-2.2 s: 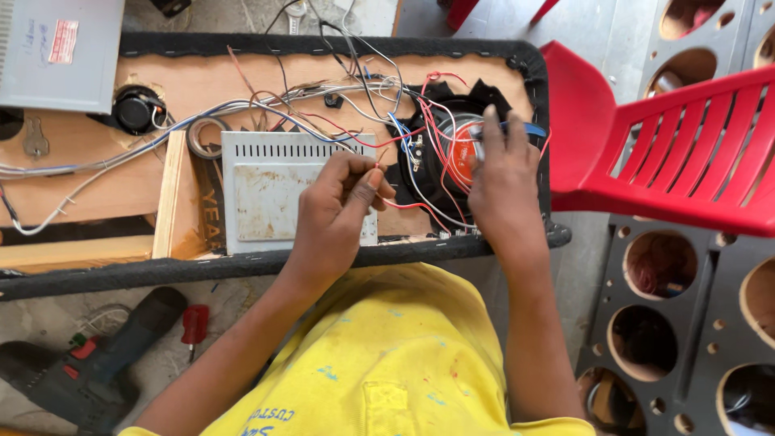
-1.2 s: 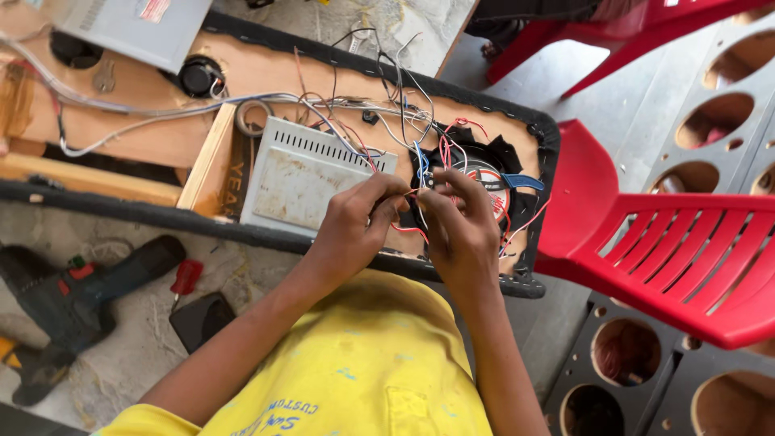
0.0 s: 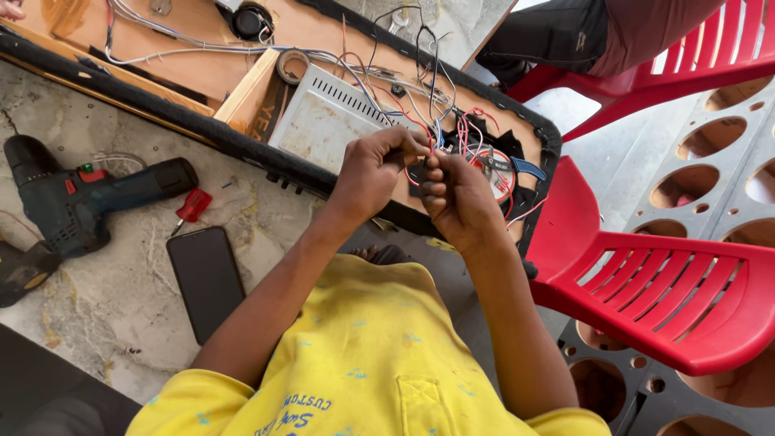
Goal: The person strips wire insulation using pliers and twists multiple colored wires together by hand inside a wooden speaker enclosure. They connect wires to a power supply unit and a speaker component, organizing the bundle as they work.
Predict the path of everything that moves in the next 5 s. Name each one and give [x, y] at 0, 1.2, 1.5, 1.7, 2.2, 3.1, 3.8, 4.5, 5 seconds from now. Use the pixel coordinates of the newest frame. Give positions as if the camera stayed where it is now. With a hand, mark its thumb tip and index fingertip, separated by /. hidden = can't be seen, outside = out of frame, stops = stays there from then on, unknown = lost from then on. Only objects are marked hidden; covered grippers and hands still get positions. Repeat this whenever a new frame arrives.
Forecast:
spliced red wires: [431, 150] [434, 148] [431, 153] [432, 155] [428, 159] [431, 160] [422, 162] [434, 167] [437, 166]
left hand: [406, 153]/[418, 151] [417, 155]/[420, 155] [412, 159]/[418, 157] [406, 165]/[421, 166] [401, 166]/[419, 163] [398, 180]/[415, 171] [397, 176]/[410, 170] [401, 182]/[417, 172] [417, 176]/[423, 174]
right hand: [437, 154]/[436, 163] [435, 165]/[434, 164] [433, 166]/[440, 162] [442, 162]/[428, 170] [435, 167]/[437, 164] [435, 176]/[439, 178] [429, 173]/[441, 173] [446, 167]/[447, 168] [447, 175]/[453, 174]

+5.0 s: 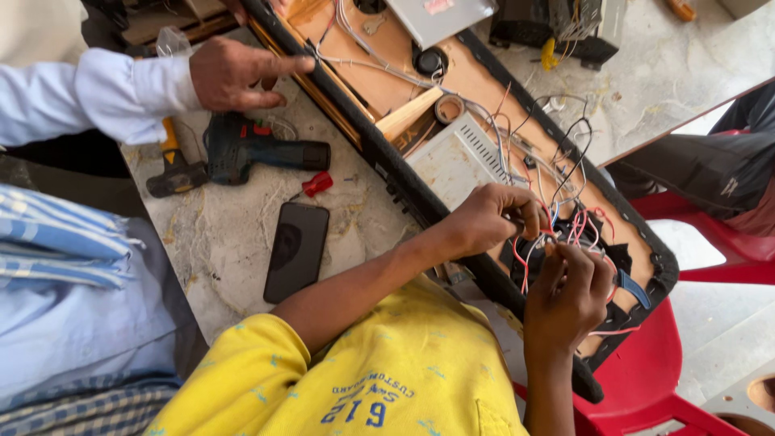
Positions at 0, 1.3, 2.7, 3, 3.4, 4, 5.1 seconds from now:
spliced red wires: [547, 234] [542, 230] [555, 235] [554, 245] [564, 250] [569, 249] [553, 253]
left hand: [518, 234]/[527, 235] [510, 226]/[521, 220] [537, 242]/[547, 231] [520, 250]/[557, 240] [524, 242]/[550, 237] [528, 244]/[553, 239] [521, 243]/[543, 243]
right hand: [556, 247]/[564, 249] [554, 238]/[548, 243] [562, 249]/[568, 248] [563, 245]/[546, 256] [565, 260]/[582, 258] [562, 262]/[581, 264] [552, 269]/[560, 267]

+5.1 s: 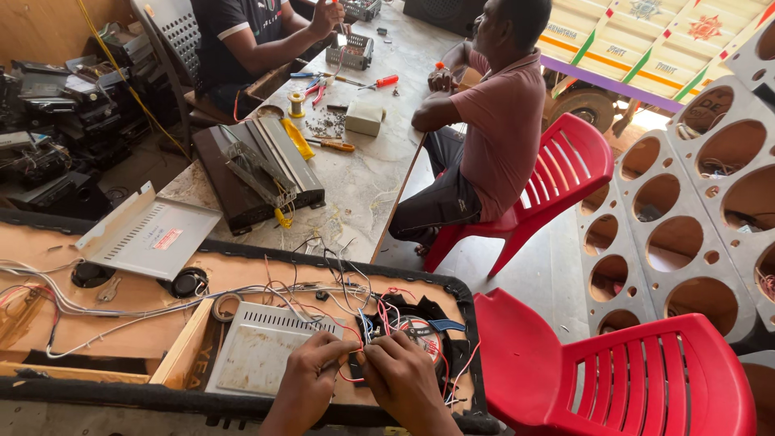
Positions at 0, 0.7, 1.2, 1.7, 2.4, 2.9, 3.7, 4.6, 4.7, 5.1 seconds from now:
spliced red wires: [361, 348] [359, 345] [366, 349] [355, 341] [346, 304] [368, 315] stops
left hand: [342, 359]/[355, 344] [341, 357]/[351, 340] [346, 360]/[354, 345] [346, 350]/[337, 319] [309, 307]/[302, 305] outside outside outside/[3, 406] outside outside
right hand: [365, 362]/[369, 355] [366, 351]/[369, 341] [382, 330]/[370, 351] [363, 331]/[358, 346] [360, 307]/[361, 323] [438, 333]/[461, 316] [405, 393]/[421, 373] [430, 355]/[437, 346] [435, 352]/[442, 343] [446, 357]/[450, 350]

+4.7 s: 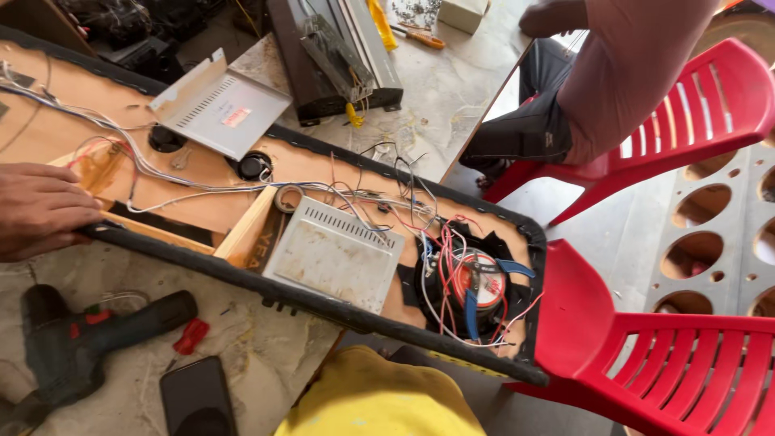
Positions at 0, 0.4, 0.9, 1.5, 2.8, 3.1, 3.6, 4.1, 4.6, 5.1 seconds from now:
cordless drill: [85, 339] [85, 339] [85, 339] [85, 339] [163, 303] [360, 283] [437, 285] [435, 278] [393, 288] [156, 349]
black drill battery pack: hidden hidden hidden hidden [204, 312] [433, 301] [531, 313] [527, 275] [728, 231] [491, 162]
left hand: [79, 239]/[100, 211] [68, 237]/[88, 211] [187, 207]/[192, 201] [300, 159]/[307, 172] [248, 327]/[214, 290] [432, 314]/[403, 277] [499, 307]/[473, 282] [511, 290]/[491, 275] [456, 318]/[443, 287] [216, 386]/[212, 327]
right hand: [482, 273]/[490, 267] [491, 280]/[496, 276] [493, 308]/[495, 304] [510, 299]/[512, 304] [278, 364]/[319, 281] [375, 352]/[437, 272] [459, 340]/[510, 284] [470, 295]/[515, 265] [699, 232]/[669, 210] [482, 170]/[503, 161]

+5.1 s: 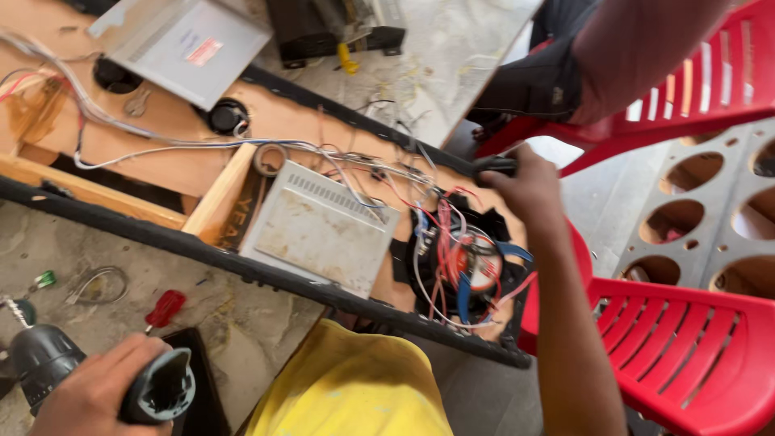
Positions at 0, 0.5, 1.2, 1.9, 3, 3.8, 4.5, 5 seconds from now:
cordless drill: [97, 378] [118, 364] [125, 300] [153, 335] stops
black drill battery pack: [496, 167] [499, 211] [493, 197] hidden [496, 208] stops
red and white wire pair: [446, 240] [446, 240] [446, 240] [446, 240] [468, 273] [483, 255] [522, 257] [491, 219]
left hand: [173, 412]/[169, 345] [167, 394]/[186, 330] [167, 336]/[170, 280] [260, 343]/[243, 355] [502, 280]/[496, 267] [502, 254]/[504, 252] [513, 256]/[512, 254] [487, 216]/[483, 213]
right hand: [485, 174]/[508, 163] [499, 191]/[521, 203] [529, 206]/[528, 215] [447, 191]/[440, 181] [505, 279]/[506, 267] [561, 318]/[561, 326] [552, 265]/[526, 269] [529, 245]/[491, 259]

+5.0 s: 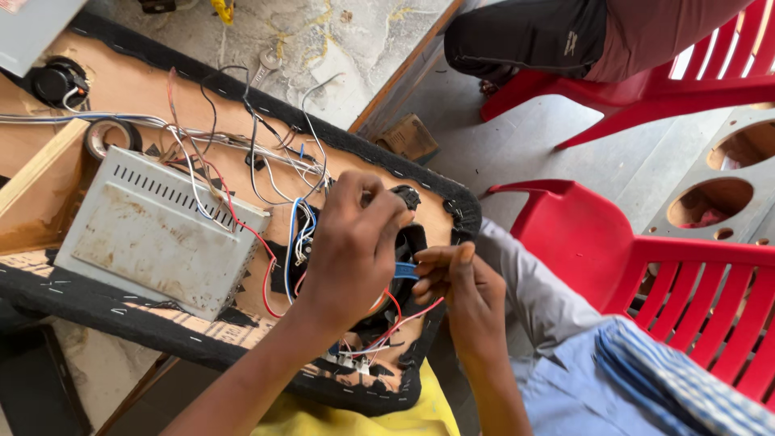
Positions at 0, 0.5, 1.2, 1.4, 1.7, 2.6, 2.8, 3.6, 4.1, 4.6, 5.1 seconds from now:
red and white wire pair: [381, 224] [386, 217] [390, 216] [393, 215] [408, 215] [399, 212] [362, 232] stops
left hand: [400, 214]/[394, 211] [395, 203]/[392, 201] [394, 225]/[399, 204] [394, 226]/[395, 200] [392, 224]/[398, 204] [398, 203]/[386, 188] [361, 95]/[341, 74] [334, 284]/[345, 264] [370, 332]/[373, 318] [363, 259]/[357, 257] [385, 289]/[380, 287]
right hand: [470, 252]/[426, 261] [461, 241]/[430, 249] [412, 232]/[431, 194] [402, 231]/[409, 190] [399, 234]/[403, 200] [399, 226]/[405, 192] [405, 221]/[424, 192] [476, 316]/[490, 299] [399, 332]/[415, 320] [387, 368]/[389, 356] [434, 308]/[400, 304]

